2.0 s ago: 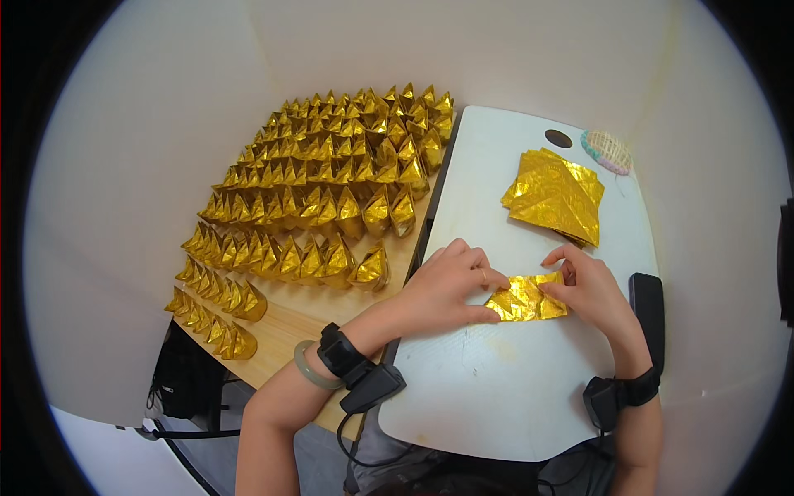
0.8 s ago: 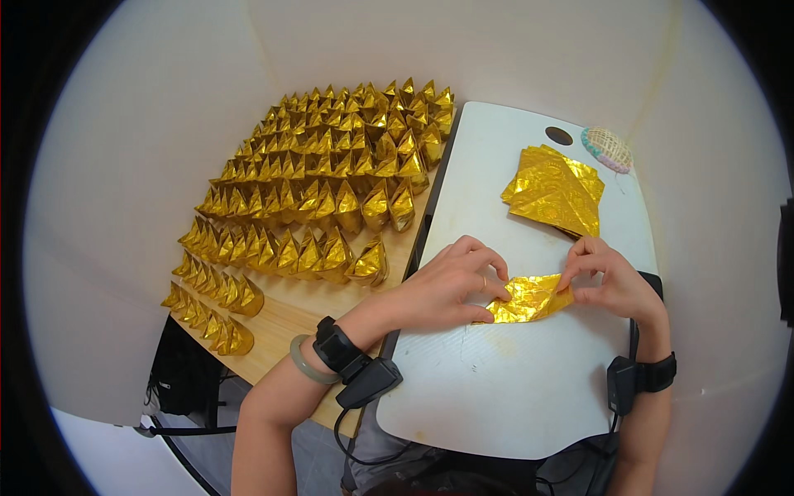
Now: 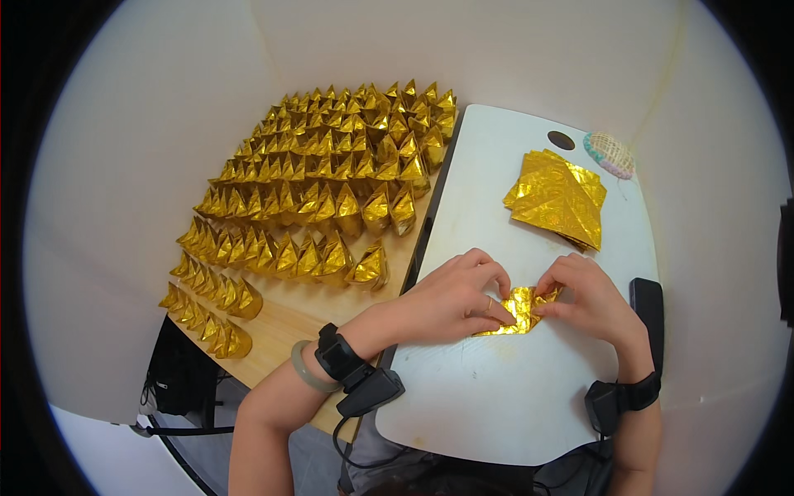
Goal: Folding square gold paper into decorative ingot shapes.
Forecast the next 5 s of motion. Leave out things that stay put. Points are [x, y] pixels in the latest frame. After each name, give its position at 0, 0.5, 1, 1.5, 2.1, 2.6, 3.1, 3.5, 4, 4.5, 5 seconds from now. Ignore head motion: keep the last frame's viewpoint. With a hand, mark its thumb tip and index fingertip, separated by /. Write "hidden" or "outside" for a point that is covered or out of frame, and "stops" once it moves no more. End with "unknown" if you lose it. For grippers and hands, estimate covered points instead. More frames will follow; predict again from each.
folded gold foil paper: [520, 311] [522, 314] [523, 314] [525, 312] [519, 317] [524, 291] [522, 321] [517, 321] [518, 319] [523, 327] [520, 302]
left hand: [493, 332]/[512, 327] [501, 323]/[533, 312] [501, 324]/[531, 317] [498, 329]/[530, 337] [498, 332]/[509, 292] [499, 300]/[492, 282] [494, 328]/[501, 316] [493, 335]/[506, 308] [493, 341]/[508, 310] [493, 317]/[510, 307] [494, 321]/[504, 298]
right hand: [542, 312]/[547, 297] [538, 323]/[544, 293] [556, 300]/[566, 294] [551, 307]/[548, 300] [533, 326]/[546, 292] [547, 298]/[547, 285] [561, 313]/[549, 308] [557, 322]/[548, 313] [529, 346]/[547, 312] [541, 326]/[529, 315] [533, 323]/[539, 299]

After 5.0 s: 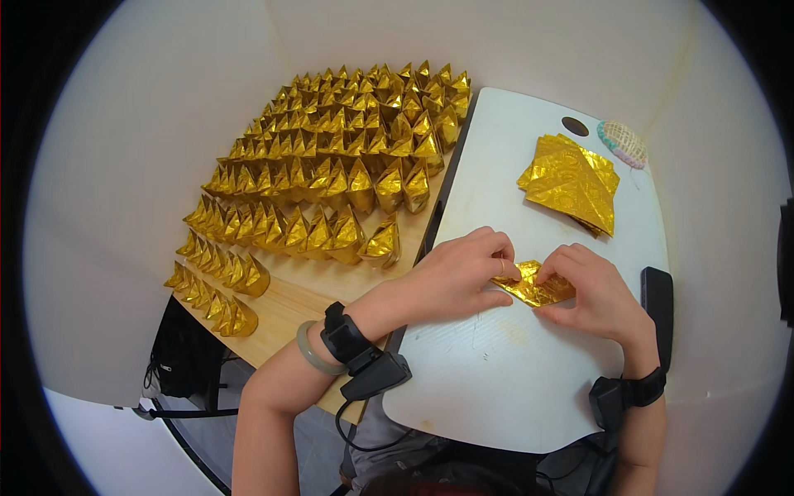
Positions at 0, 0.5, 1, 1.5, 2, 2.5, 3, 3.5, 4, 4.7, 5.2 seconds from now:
folded gold foil paper: [532, 284] [528, 299] [528, 283] [530, 278] [515, 275] [532, 281] [517, 268] [533, 247] [527, 283] [525, 289] [517, 295]
left hand: [506, 303]/[517, 280] [505, 302]/[517, 288] [499, 301]/[501, 278] [502, 278]/[503, 271] [502, 249]/[512, 223] [507, 270]/[524, 236] [493, 261]/[473, 265] [503, 255]/[512, 236] [493, 296]/[522, 273] [495, 274]/[510, 239] [496, 293]/[501, 268]
right hand: [545, 307]/[552, 282] [554, 296]/[548, 294] [547, 307]/[550, 283] [543, 286]/[549, 277] [542, 283]/[531, 245] [546, 266]/[542, 266] [533, 290]/[542, 270] [554, 262]/[560, 260] [552, 256]/[561, 211] [549, 303]/[546, 276] [528, 295]/[520, 272]

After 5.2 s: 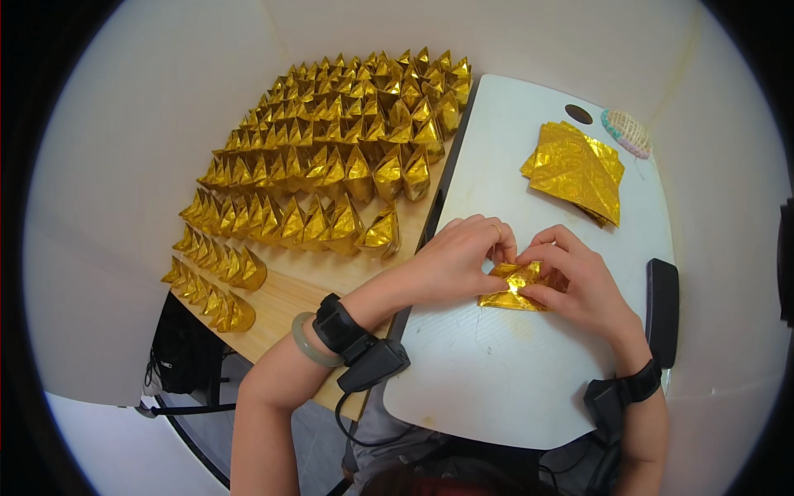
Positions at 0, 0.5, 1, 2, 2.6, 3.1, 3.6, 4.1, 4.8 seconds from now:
folded gold foil paper: [521, 286] [528, 277] [526, 284] [532, 282] [550, 280] [529, 268] [524, 272] [529, 273] [531, 274]
left hand: [500, 284]/[505, 258] [504, 273]/[513, 236] [503, 280]/[510, 277] [497, 300]/[519, 281] [498, 298]/[530, 278] [503, 271]/[503, 266] [503, 286]/[509, 269] [509, 289]/[541, 285] [513, 301]/[534, 301]
right hand: [533, 286]/[524, 262] [541, 268]/[542, 253] [546, 275]/[542, 268] [531, 292]/[539, 263] [574, 313]/[577, 259] [562, 271]/[562, 224] [570, 272]/[562, 258] [556, 265]/[564, 250] [551, 268]/[559, 257]

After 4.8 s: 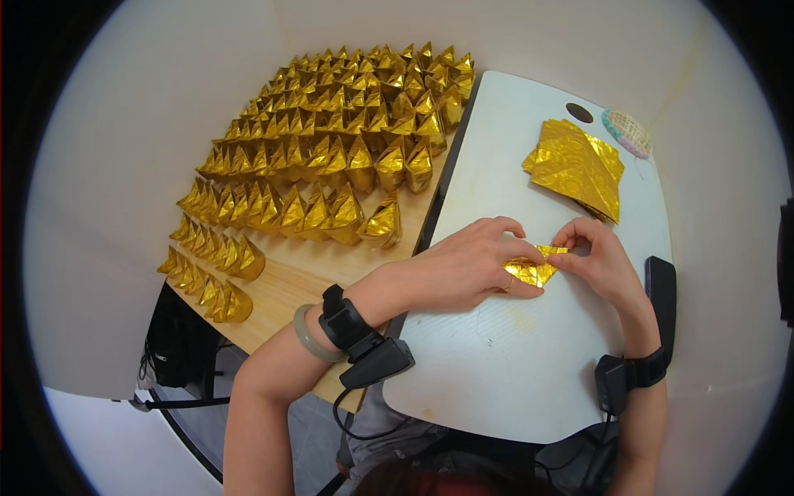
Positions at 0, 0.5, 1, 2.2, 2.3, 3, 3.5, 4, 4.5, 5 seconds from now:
left hand: [513, 294]/[534, 295] [508, 287]/[536, 296] [511, 292]/[543, 298] [515, 288]/[545, 291] [515, 288]/[547, 290] [507, 286]/[538, 285] [508, 291]/[539, 287] [507, 284]/[530, 240] [503, 258]/[510, 249] [501, 274]/[518, 246]
right hand: [551, 263]/[558, 252] [563, 254]/[579, 243] [570, 260]/[571, 244] [553, 257]/[560, 252] [551, 257]/[560, 252] [556, 256]/[576, 243] [577, 246]/[590, 240] [560, 281]/[567, 252] [570, 259]/[564, 247] [558, 265]/[552, 249]

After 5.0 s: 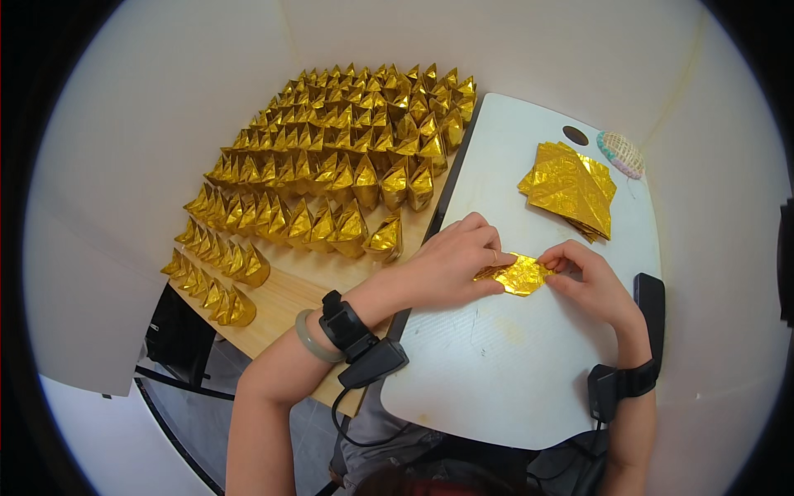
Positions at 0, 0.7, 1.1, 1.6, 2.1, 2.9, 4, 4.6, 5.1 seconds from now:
folded gold foil paper: [520, 274] [516, 275] [519, 277] [520, 283] [518, 279] [523, 293] [530, 302] [531, 293] [532, 293]
left hand: [495, 290]/[511, 263] [495, 293]/[498, 275] [499, 300]/[494, 285] [508, 278]/[505, 275] [500, 273]/[505, 266] [506, 299]/[500, 295] [502, 338]/[519, 314] [504, 329]/[518, 308] [501, 328]/[515, 303]
right hand: [549, 281]/[543, 267] [534, 301]/[542, 279] [536, 299]/[542, 282] [541, 279]/[540, 272] [537, 277]/[541, 265] [538, 288]/[544, 277] [539, 292]/[548, 280] [534, 292]/[546, 279] [536, 281]/[544, 272]

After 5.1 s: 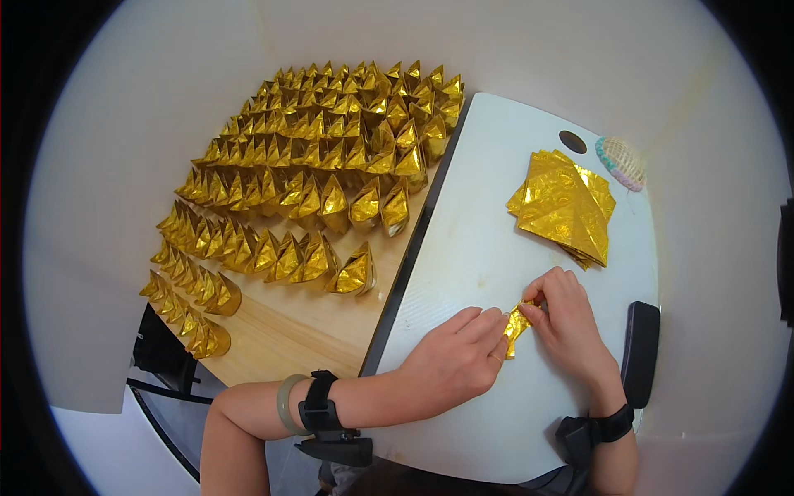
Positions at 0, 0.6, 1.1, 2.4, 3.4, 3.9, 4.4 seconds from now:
folded gold foil paper: [516, 325] [516, 319] [519, 315] [516, 330] [502, 324] [497, 330] [497, 331]
left hand: [481, 362]/[497, 336] [481, 359]/[497, 333] [480, 360]/[503, 331] [480, 325]/[490, 324] [485, 320]/[504, 306] [489, 319]/[489, 310] [485, 318]/[480, 314]
right hand: [522, 311]/[531, 301] [524, 293]/[541, 287] [511, 315]/[535, 289] [534, 357]/[529, 326] [522, 327]/[528, 313] [516, 328]/[517, 315] [508, 341]/[516, 319]

